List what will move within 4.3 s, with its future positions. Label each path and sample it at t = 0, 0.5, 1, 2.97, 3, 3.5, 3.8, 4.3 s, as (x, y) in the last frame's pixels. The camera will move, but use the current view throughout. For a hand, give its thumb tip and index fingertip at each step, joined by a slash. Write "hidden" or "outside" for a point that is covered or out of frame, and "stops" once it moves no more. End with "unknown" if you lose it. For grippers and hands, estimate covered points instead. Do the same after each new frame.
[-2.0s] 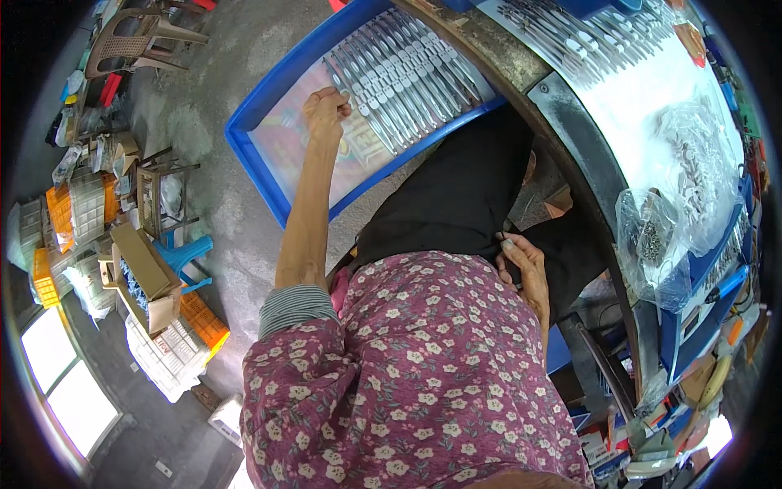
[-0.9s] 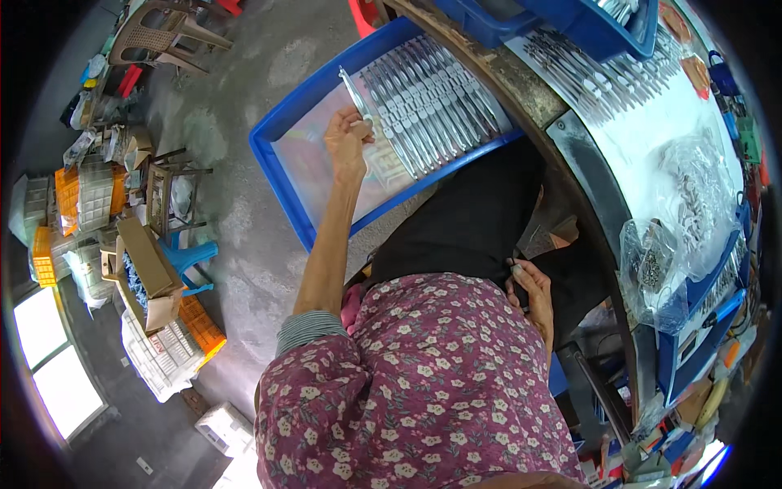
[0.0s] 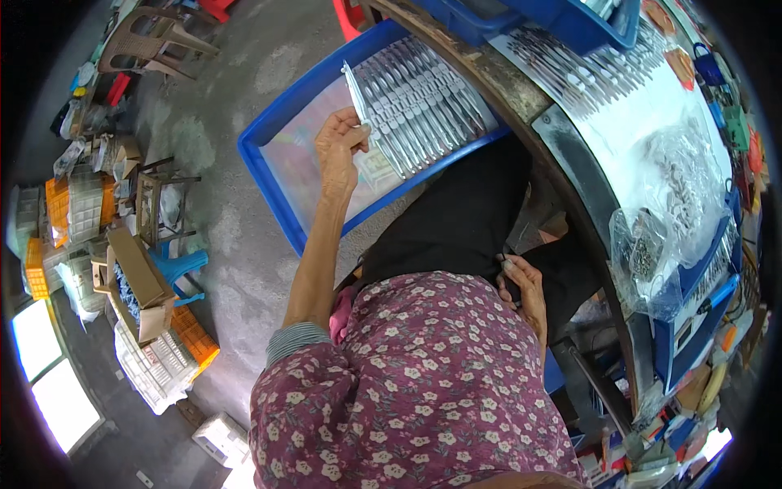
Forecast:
silver metal drafting compass: (356, 94) (495, 178) (515, 185) (519, 180) (519, 180) (461, 158) (344, 120) (348, 103)
left hand: (367, 129)/(360, 113) (454, 192)/(466, 179) (476, 195)/(485, 185) (482, 187)/(490, 181) (483, 187)/(491, 180) (435, 171)/(445, 163) (349, 138)/(349, 131) (353, 119)/(348, 114)

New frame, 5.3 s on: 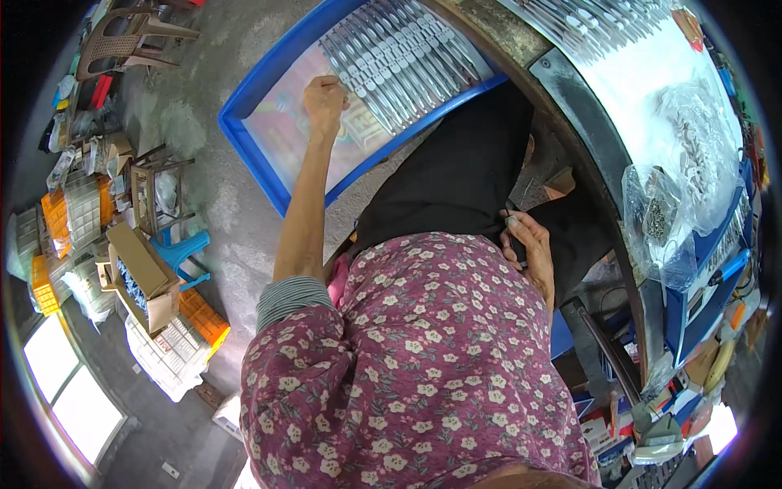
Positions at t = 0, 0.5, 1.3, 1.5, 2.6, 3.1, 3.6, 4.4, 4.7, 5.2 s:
silver metal drafting compass: hidden hidden hidden hidden hidden hidden (488, 120) (461, 160) (462, 161) (466, 165)
left hand: (339, 88)/(337, 81) (342, 86)/(335, 80) (335, 83)/(333, 84) (342, 66)/(340, 67) unknown
right hand: (512, 221)/(504, 216) (513, 220)/(504, 215) (511, 219)/(503, 214) (510, 221)/(501, 220) (507, 221)/(498, 223) (505, 220)/(497, 218) (512, 221)/(506, 227) (499, 231)/(499, 206) stops

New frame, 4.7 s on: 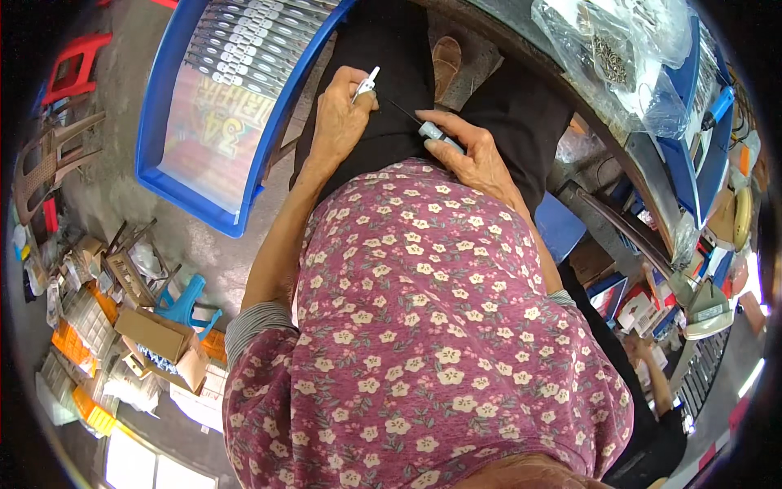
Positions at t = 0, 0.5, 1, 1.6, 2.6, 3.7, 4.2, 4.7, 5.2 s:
silver metal drafting compass: (362, 90) (368, 92) (371, 94) (371, 92) (370, 93) (375, 92) (372, 88) (217, 118) (254, 97)
black and grey screwdriver: (430, 131) (431, 133) (427, 135) (429, 129) (424, 132) (426, 129) (448, 133) (445, 126) (444, 124)
left hand: (367, 92)/(367, 87) (373, 94)/(368, 84) (378, 97)/(369, 85) (378, 93)/(368, 83) (376, 92)/(368, 83) (386, 90)/(375, 84) (379, 89)/(368, 82) (203, 97)/(200, 95) (230, 85)/(224, 88)
right hand: (433, 143)/(421, 122) (435, 146)/(423, 116) (424, 142)/(414, 122) (431, 130)/(418, 118) (423, 145)/(415, 118) (428, 126)/(415, 114) (450, 133)/(437, 121) (447, 124)/(434, 112) (447, 121)/(438, 115)

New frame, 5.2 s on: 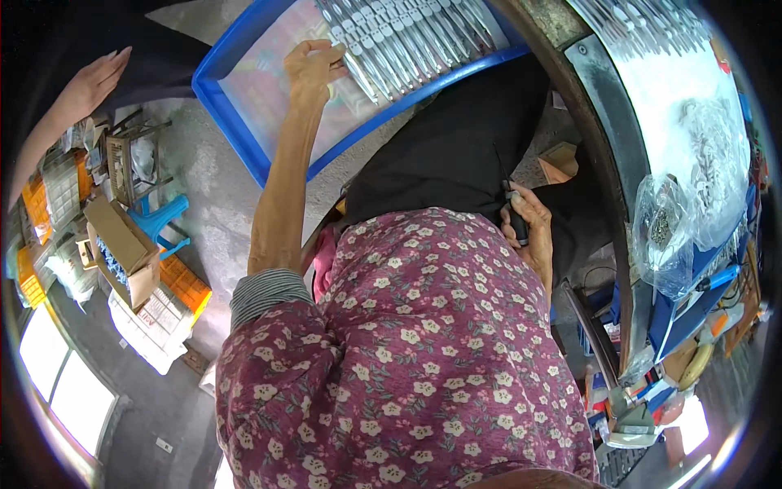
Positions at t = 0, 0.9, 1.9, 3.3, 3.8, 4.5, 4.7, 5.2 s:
left hand: (343, 47)/(332, 44) (353, 57)/(343, 54) (345, 66)/(339, 53) (346, 66)/(340, 56) (347, 64)/(338, 57) (511, 92)/(506, 87) (593, 55)/(599, 52) unknown

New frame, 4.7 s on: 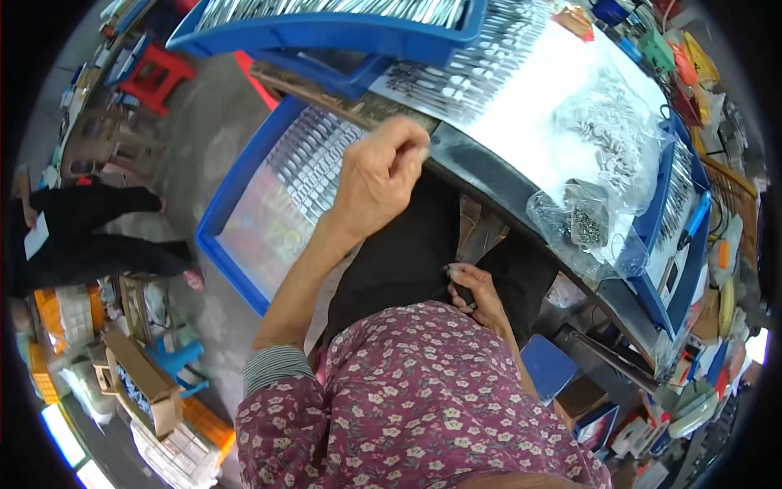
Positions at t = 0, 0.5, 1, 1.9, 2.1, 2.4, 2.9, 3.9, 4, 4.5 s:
left hand: (417, 149)/(419, 144) outside outside unknown
right hand: (455, 272)/(449, 270) (452, 273)/(446, 274) (452, 272)/(447, 272) (456, 269)/(449, 269) (458, 272)/(452, 272) (460, 278)/(455, 276) (449, 294)/(446, 270) (450, 296)/(447, 272) (451, 297)/(444, 273) (444, 298)/(436, 278)

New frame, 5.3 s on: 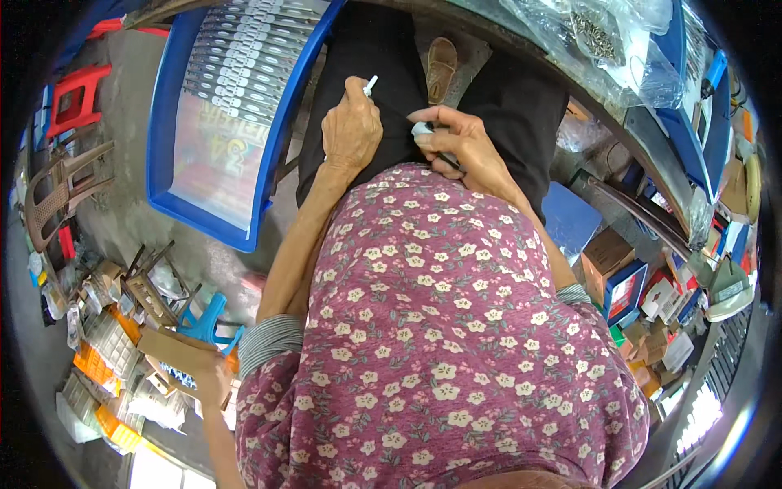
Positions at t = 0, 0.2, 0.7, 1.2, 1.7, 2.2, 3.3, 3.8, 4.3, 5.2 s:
silver metal drafting compass: (363, 95) (363, 98) (360, 97) (362, 96) (369, 108) (369, 111) (357, 94) (183, 123) (197, 113) (205, 102)
black and grey screwdriver: (422, 130) (425, 132) (422, 130) (421, 130) (416, 133) (421, 135) (444, 135) (439, 126) stops
left hand: (369, 100)/(361, 88) (369, 100)/(360, 89) (365, 98)/(356, 87) (366, 97)/(359, 88) (382, 102)/(372, 94) (384, 101)/(374, 98) (362, 90)/(352, 86) (163, 115)/(164, 116) (192, 131)/(199, 124) (216, 108)/(206, 110)
right hand: (422, 135)/(410, 120) (421, 141)/(413, 125) (420, 135)/(410, 121) (418, 137)/(411, 120) (429, 147)/(413, 121) (418, 136)/(413, 120) (450, 128)/(434, 121) (444, 118)/(431, 116) stops

